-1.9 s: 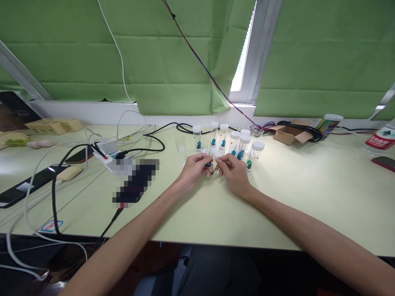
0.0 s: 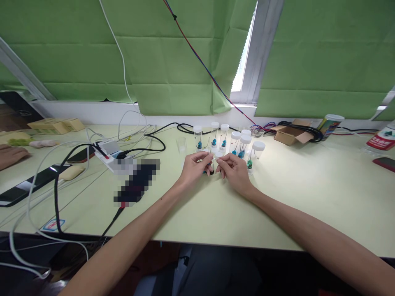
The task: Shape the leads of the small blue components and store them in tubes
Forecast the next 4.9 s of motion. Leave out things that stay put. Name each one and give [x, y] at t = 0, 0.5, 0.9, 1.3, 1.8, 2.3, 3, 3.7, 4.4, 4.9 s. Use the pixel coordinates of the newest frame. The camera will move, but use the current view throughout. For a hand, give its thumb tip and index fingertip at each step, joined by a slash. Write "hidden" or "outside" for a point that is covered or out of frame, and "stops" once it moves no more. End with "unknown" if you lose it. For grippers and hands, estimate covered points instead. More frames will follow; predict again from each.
right hand: [218, 159]/[220, 164] [217, 160]/[220, 165] [216, 163]/[217, 170] [216, 163]/[219, 172] [219, 166]/[221, 175] [217, 166]/[221, 174] [215, 162]/[218, 168] [219, 160]/[219, 165] [219, 163]/[216, 166] [222, 158]/[218, 161]

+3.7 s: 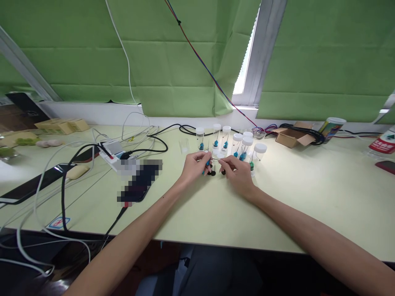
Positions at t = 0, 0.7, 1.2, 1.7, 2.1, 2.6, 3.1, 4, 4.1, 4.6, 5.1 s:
left hand: [215, 151]/[212, 162] [215, 153]/[213, 162] [214, 151]/[214, 162] [216, 153]/[215, 164] [216, 153]/[215, 164] [216, 154]/[215, 165] [215, 155]/[214, 166] [214, 158]/[213, 167] stops

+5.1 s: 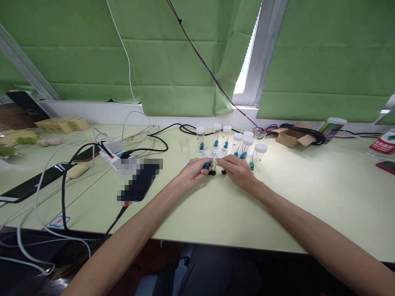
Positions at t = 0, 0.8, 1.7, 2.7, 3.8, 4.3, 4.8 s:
right hand: [223, 164]/[214, 165] [221, 161]/[214, 162] [222, 161]/[218, 163] [223, 155]/[219, 155] [225, 152]/[222, 160] [222, 156]/[223, 155] [222, 158]/[223, 161]

